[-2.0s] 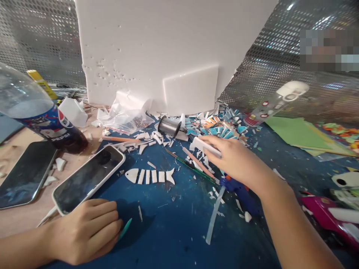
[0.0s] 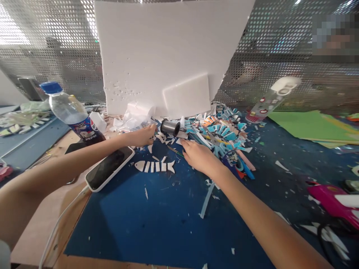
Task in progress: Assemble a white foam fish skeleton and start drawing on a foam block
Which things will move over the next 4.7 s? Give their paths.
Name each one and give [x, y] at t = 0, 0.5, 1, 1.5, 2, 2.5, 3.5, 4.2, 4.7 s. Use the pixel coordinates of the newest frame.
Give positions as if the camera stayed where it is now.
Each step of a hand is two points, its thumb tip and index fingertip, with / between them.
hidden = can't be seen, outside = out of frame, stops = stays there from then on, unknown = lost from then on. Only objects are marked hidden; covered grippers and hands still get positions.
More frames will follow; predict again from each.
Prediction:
right hand: [187, 150]/[179, 140] [174, 150]/[166, 143] [188, 140]/[181, 128] [186, 151]/[166, 148] [189, 148]/[180, 145] [191, 141]/[188, 140] [180, 148]/[174, 146] [186, 140]/[183, 135] [203, 128]/[199, 127]

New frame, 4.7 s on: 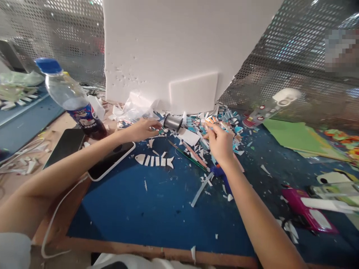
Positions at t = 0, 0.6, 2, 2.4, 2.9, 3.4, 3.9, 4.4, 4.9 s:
larger white rectangular foam block: [189, 137] [189, 137] [171, 129] [168, 172] [163, 205] [160, 206] stops
smaller white foam piece: [183, 132] [183, 132] [183, 132] [183, 132] [183, 132] [183, 132] [184, 132] [192, 128] [172, 149]
left hand: [159, 131]/[162, 129] [160, 135]/[164, 132] [161, 137]/[167, 122] [152, 157]/[175, 160] [151, 192]/[174, 194] [156, 195]/[175, 196] [157, 197]/[175, 197] [157, 197]/[174, 195] [157, 168]/[165, 148]
right hand: [206, 129]/[202, 127] [196, 137]/[198, 137] [202, 136]/[196, 124] [193, 158]/[191, 160] [206, 170]/[208, 176] [184, 140]/[185, 133] [181, 131]/[181, 124] [194, 137]/[194, 124] [180, 151]/[182, 151]

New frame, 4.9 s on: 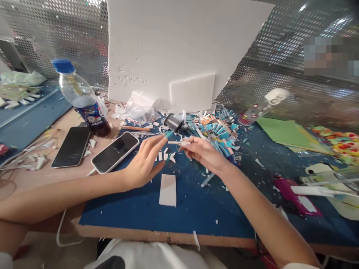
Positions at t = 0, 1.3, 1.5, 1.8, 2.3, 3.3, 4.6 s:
larger white rectangular foam block: [168, 190] [170, 190] [169, 187] [166, 188] [152, 188] stops
smaller white foam piece: [176, 143] [189, 177] [181, 183] stops
left hand: [162, 160]/[171, 141] [170, 205]/[177, 176] [169, 199]/[173, 174] [165, 198]/[172, 178] [166, 208]/[182, 192] [167, 210]/[182, 203] [157, 208]/[172, 198]
right hand: [183, 144]/[185, 145] [190, 163]/[197, 173] [184, 167]/[190, 173] [195, 157]/[195, 157] [200, 166]/[200, 167] [202, 141]/[202, 138] [213, 129]/[213, 121]

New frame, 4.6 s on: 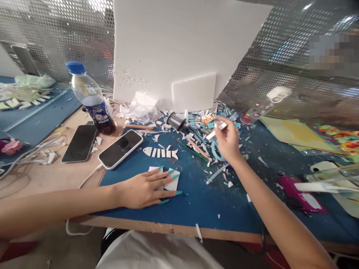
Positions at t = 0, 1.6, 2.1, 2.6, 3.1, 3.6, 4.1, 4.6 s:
smaller white foam piece: [172, 179] [172, 179] [172, 179] [173, 181] [180, 181] stops
white marker with blue tip: [217, 132] hidden [185, 178] [182, 174] [189, 174] stops
translucent blue marker cap: hidden [154, 195] [155, 182] [171, 154] [177, 160] [176, 164] [175, 161] [173, 161]
left hand: [161, 202]/[175, 192] [147, 195]/[145, 199] [157, 189]/[154, 185] [170, 164]/[169, 160] [174, 167]/[176, 164] [165, 166]/[172, 171] [166, 162]/[170, 166] [169, 169]/[170, 166]

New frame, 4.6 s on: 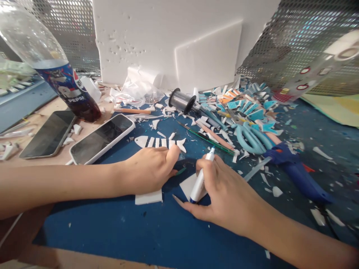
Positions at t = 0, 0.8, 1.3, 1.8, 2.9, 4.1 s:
larger white rectangular foam block: [149, 196] [149, 196] [149, 196] [149, 196] [149, 196] [148, 178]
white marker with blue tip: [202, 176] [202, 177] [202, 177] [201, 177] [200, 176] [215, 158]
translucent blue marker cap: [178, 154] [175, 154] [172, 153] [165, 130] [154, 87] [147, 203]
left hand: [172, 166]/[173, 162] [168, 164]/[170, 163] [165, 157]/[171, 158] [163, 144]/[167, 141] [153, 106]/[151, 100] [141, 201]/[145, 196]
right hand: [182, 198]/[197, 175] [181, 198]/[197, 175] [180, 198]/[196, 173] [182, 198]/[195, 173] [181, 197]/[195, 174] [190, 193]/[212, 156]

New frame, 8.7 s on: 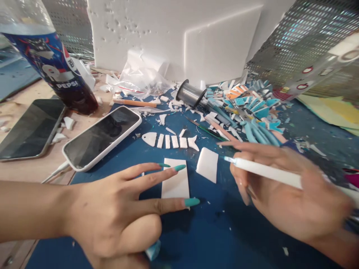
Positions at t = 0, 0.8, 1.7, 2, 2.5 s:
white marker with blue tip: [283, 176] [232, 166] [218, 174] [218, 177] [217, 170]
left hand: [148, 263]/[139, 228] outside/[157, 233] [139, 235]/[146, 233] [138, 238]/[149, 230] [149, 220]/[163, 216]
right hand: [297, 161]/[231, 151] [199, 146]/[211, 174] [185, 162]/[203, 190] [182, 165]/[199, 190] [186, 155]/[202, 181]

